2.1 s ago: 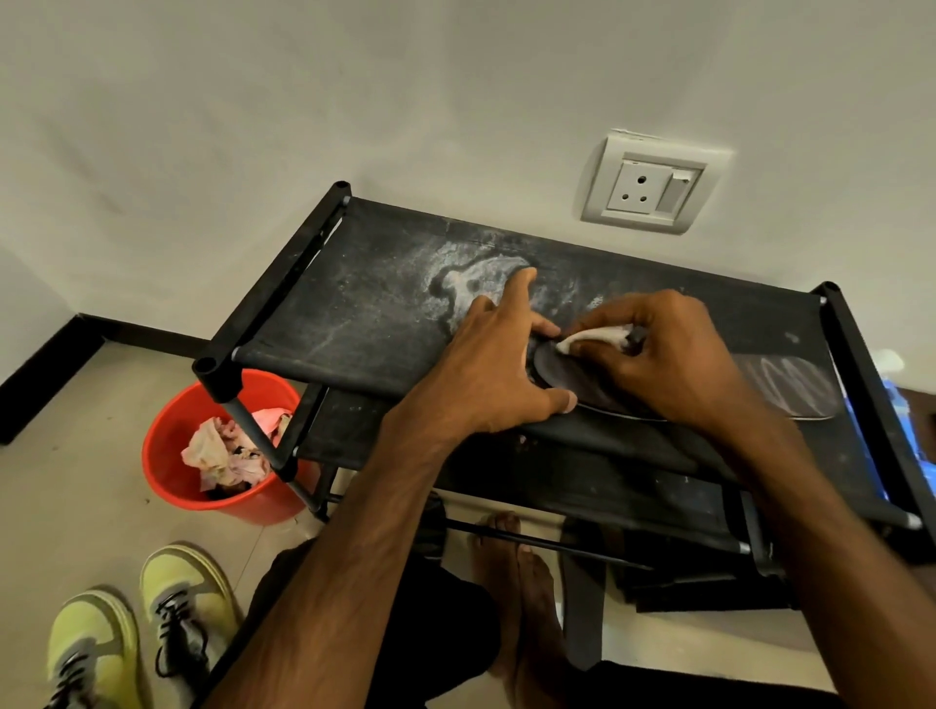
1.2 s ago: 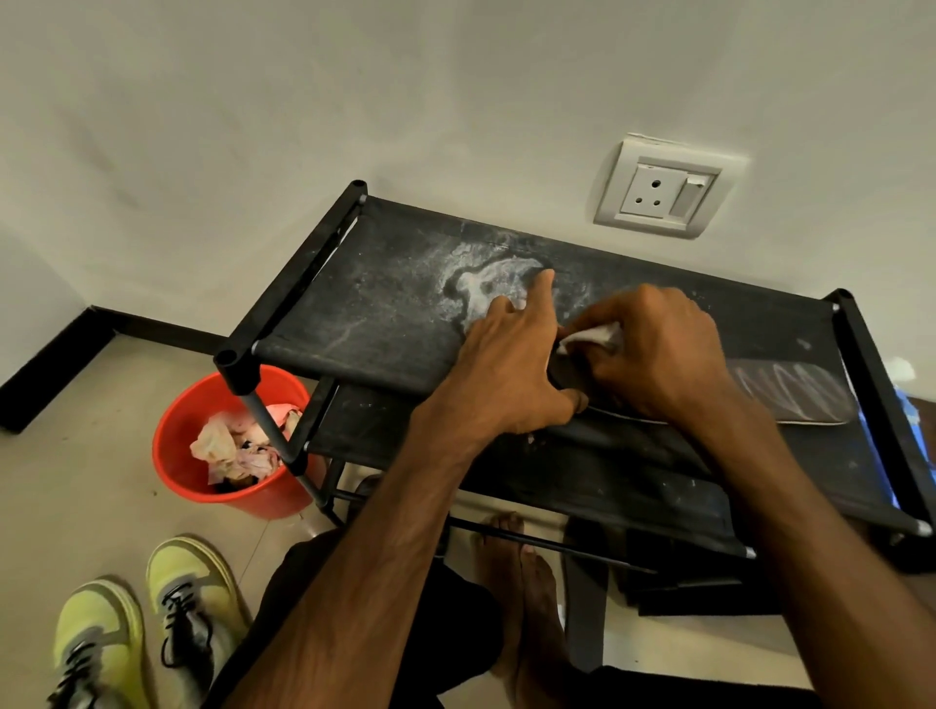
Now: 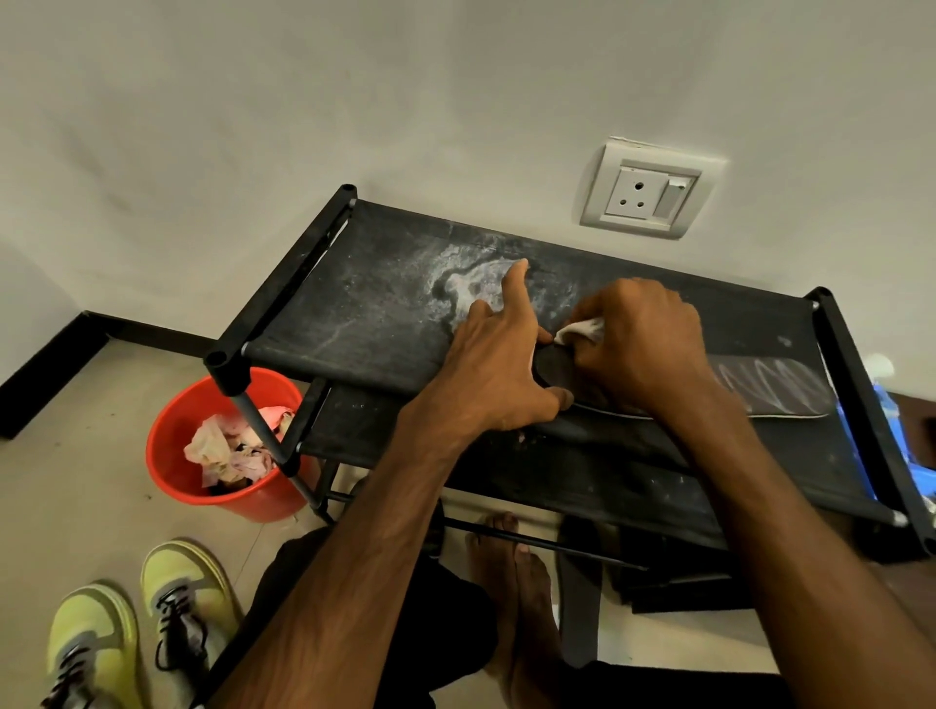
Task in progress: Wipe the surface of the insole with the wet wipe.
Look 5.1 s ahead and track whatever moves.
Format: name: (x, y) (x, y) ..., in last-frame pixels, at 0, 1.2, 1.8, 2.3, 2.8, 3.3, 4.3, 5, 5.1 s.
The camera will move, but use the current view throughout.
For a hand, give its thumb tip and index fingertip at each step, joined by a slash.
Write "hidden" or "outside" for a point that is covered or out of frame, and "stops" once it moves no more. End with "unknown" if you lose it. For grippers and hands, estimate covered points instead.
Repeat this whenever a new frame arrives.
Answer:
white wet wipe: (582, 330) (588, 350) (597, 366) (615, 381) (574, 353) (640, 357) (617, 351) (567, 343) (574, 354)
dark grey insole: (683, 382) (693, 391) (693, 386) (699, 383) (695, 386) (693, 384) (663, 394) (657, 389) (656, 390)
left hand: (570, 397)/(522, 253) (565, 396)/(523, 251) (541, 365)/(539, 299) (550, 356)/(543, 302) (543, 357)/(540, 311) (549, 357)/(553, 294) (574, 407)/(562, 301) (557, 401)/(540, 290) (558, 402)/(540, 292)
right hand: (567, 334)/(563, 318) (563, 362)/(551, 349) (577, 379)/(555, 364) (592, 400)/(571, 389) (550, 363)/(542, 350) (619, 365)/(609, 356) (594, 352)/(585, 340) (553, 353)/(539, 344) (557, 367)/(538, 357)

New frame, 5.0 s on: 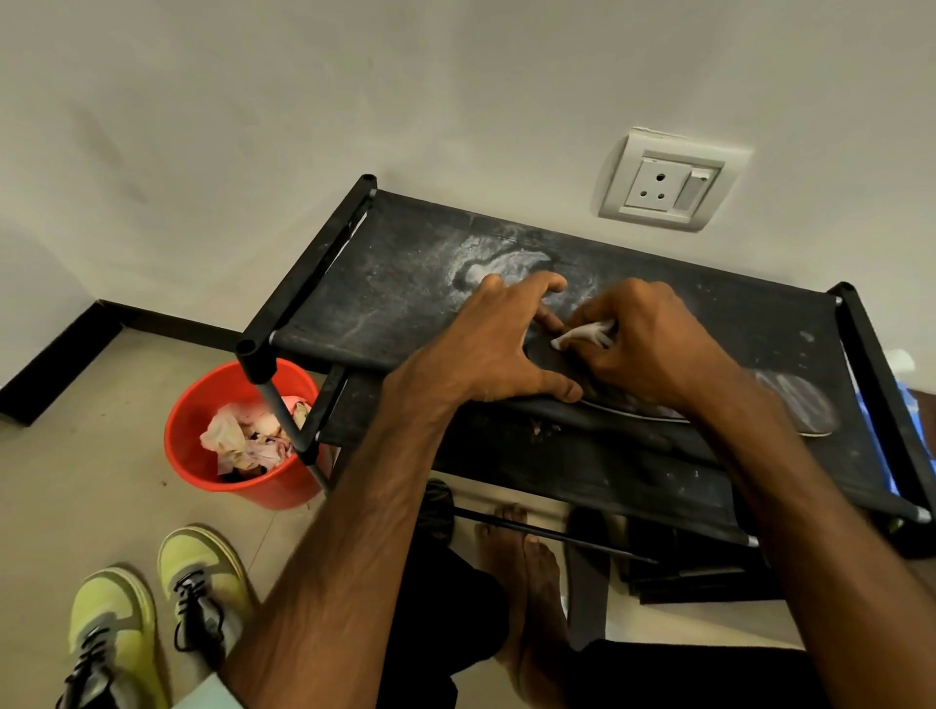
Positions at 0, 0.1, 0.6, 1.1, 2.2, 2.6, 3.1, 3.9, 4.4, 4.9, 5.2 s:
white wet wipe: (586, 335) (594, 346) (590, 343) (606, 362) (595, 323) (569, 336) (586, 324) (589, 345) (628, 378) (603, 337) (628, 386)
left hand: (577, 393)/(560, 282) (579, 393)/(561, 283) (576, 395)/(551, 281) (582, 397)/(556, 276) (581, 397)/(548, 264) (576, 393)/(543, 256) (584, 392)/(543, 254) (579, 389)/(543, 255) (583, 393)/(549, 261) (579, 391)/(551, 269) (582, 395)/(553, 270)
right hand: (572, 345)/(558, 336) (577, 358)/(558, 349) (571, 356)/(559, 338) (584, 384)/(562, 369) (576, 330)/(569, 316) (553, 348)/(542, 332) (566, 332)/(557, 319) (568, 361)/(551, 348) (604, 400)/(586, 386) (584, 346)/(572, 335) (605, 403)/(590, 391)

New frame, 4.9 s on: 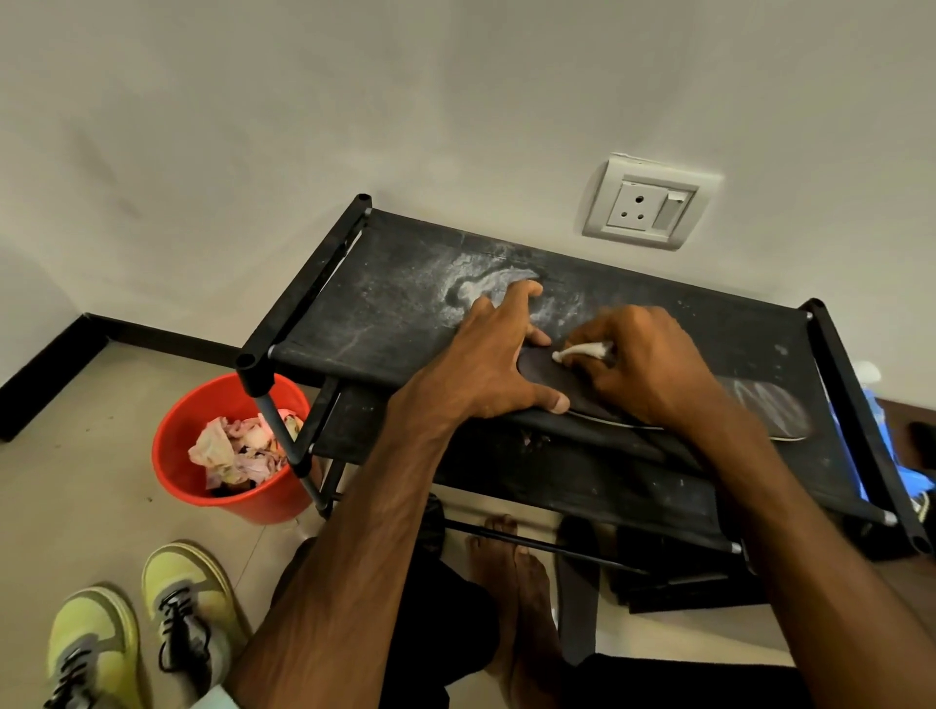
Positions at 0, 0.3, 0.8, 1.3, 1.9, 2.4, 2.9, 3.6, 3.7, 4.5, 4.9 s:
white wet wipe: (586, 351) (610, 398) (602, 360) (604, 381) (634, 339) (657, 355) (596, 374) (602, 347) (606, 367) (619, 378) (681, 339)
left hand: (564, 403)/(536, 287) (567, 408)/(538, 287) (565, 406)/(537, 295) (561, 406)/(532, 290) (578, 405)/(559, 300) (599, 422)/(583, 332) (577, 413)/(562, 328) stops
right hand: (569, 360)/(557, 349) (589, 415)/(575, 403) (591, 374)/(573, 363) (589, 392)/(569, 382) (612, 337)/(607, 330) (634, 355)/(630, 348) (579, 384)/(560, 373) (589, 358)/(575, 350) (593, 377)/(575, 371) (603, 393)/(583, 388) (657, 339)/(650, 330)

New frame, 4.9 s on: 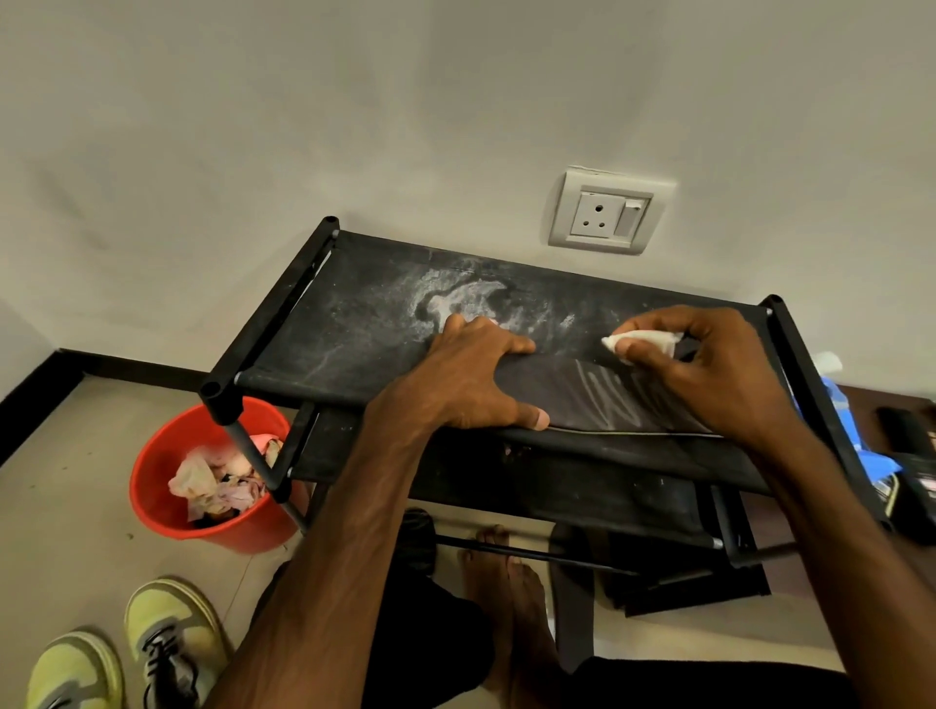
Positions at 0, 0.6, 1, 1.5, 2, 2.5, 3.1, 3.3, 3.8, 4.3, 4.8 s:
white wet wipe: (645, 341) (587, 376) (593, 383) (591, 394) (576, 346) (578, 361) (596, 399) (574, 397) (579, 395) (565, 379) (562, 372)
right hand: (623, 342)/(615, 333) (571, 392)/(554, 384) (574, 399)/(564, 393) (582, 410)/(557, 400) (566, 354)/(553, 340) (569, 367)/(561, 363) (581, 411)/(567, 407) (564, 410)/(545, 405) (567, 409)/(553, 399) (549, 397)/(532, 380) (548, 387)/(533, 374)

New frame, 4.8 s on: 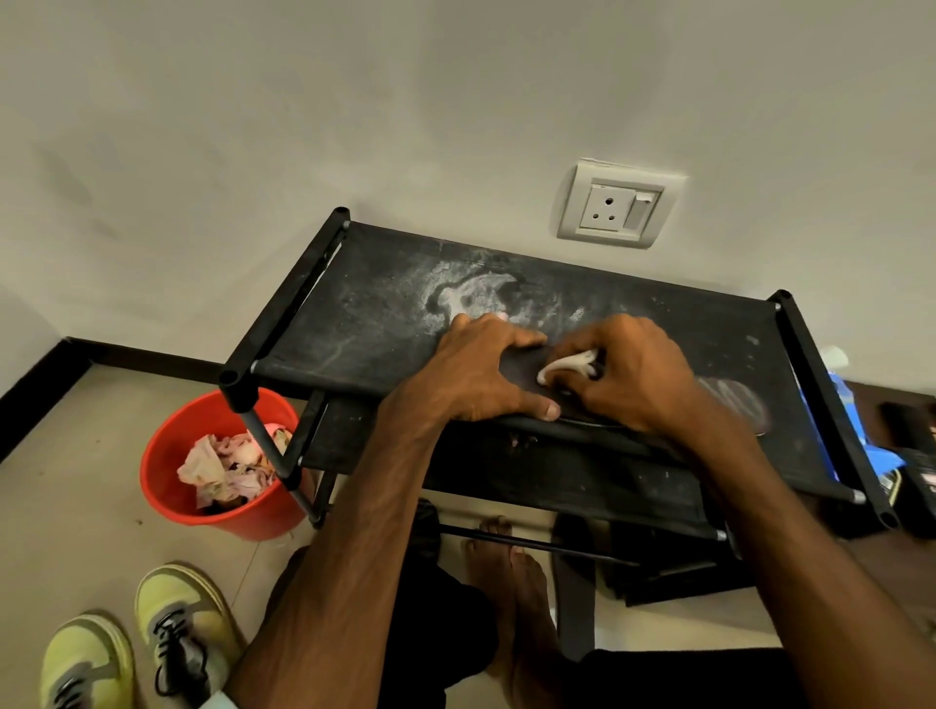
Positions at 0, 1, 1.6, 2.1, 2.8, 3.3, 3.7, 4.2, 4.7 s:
white wet wipe: (570, 364) (544, 340) (569, 335) (567, 339) (545, 342) (571, 363) (602, 389) (621, 344) (671, 350)
dark grey insole: (633, 393) (636, 392) (642, 402) (646, 395) (646, 392) (643, 390) (641, 389) (636, 389) (679, 387)
left hand: (561, 411)/(546, 329) (561, 413)/(515, 304) (547, 404)/(504, 285) (548, 395)/(505, 278) (548, 406)/(496, 282) (544, 401)/(500, 288) (545, 402)/(506, 292) (538, 401)/(518, 316) (645, 419)/(613, 321)
right hand: (556, 379)/(541, 366) (531, 349)/(518, 339) (549, 341)/(546, 336) (548, 345)/(544, 338) (528, 352)/(519, 343) (549, 374)/(536, 361) (576, 399)/(568, 388) (595, 349)/(593, 343) (651, 348)/(650, 341)

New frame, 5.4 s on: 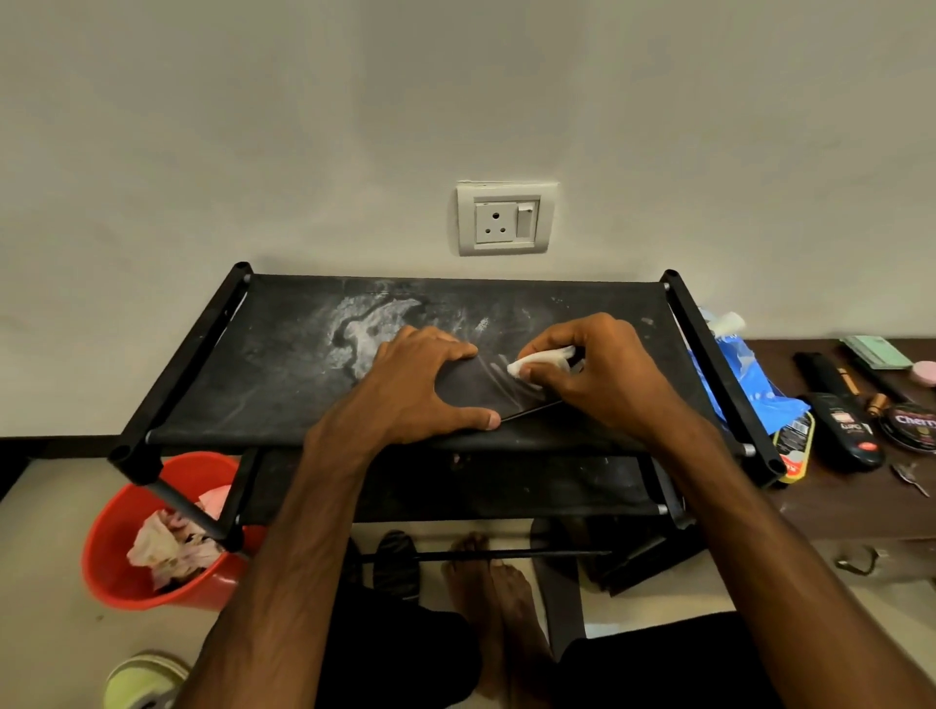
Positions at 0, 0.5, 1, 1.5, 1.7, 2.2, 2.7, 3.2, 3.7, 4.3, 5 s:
white wet wipe: (544, 358) (541, 392) (542, 382) (517, 398) (541, 375) (516, 381) (510, 372) (525, 354) (480, 367) (503, 347) (509, 336)
dark grey insole: (538, 376) (529, 378) stops
left hand: (498, 418)/(475, 347) (498, 418)/(477, 344) (499, 419)/(476, 344) (494, 420)/(472, 345) (498, 420)/(477, 344) (494, 421)/(472, 346) (496, 421)/(474, 347) (498, 421)/(475, 348) (494, 421)/(479, 361) (496, 423)/(438, 306) (496, 421)/(446, 318)
right hand: (525, 368)/(522, 360) (519, 404)/(519, 404) (531, 389)/(524, 390) (505, 408)/(499, 414) (523, 385)/(525, 385) (498, 389)/(503, 396) (492, 381)/(502, 382) (508, 361)/(512, 359) (466, 379)/(478, 382) (488, 353)/(497, 358) (492, 342)/(498, 342)

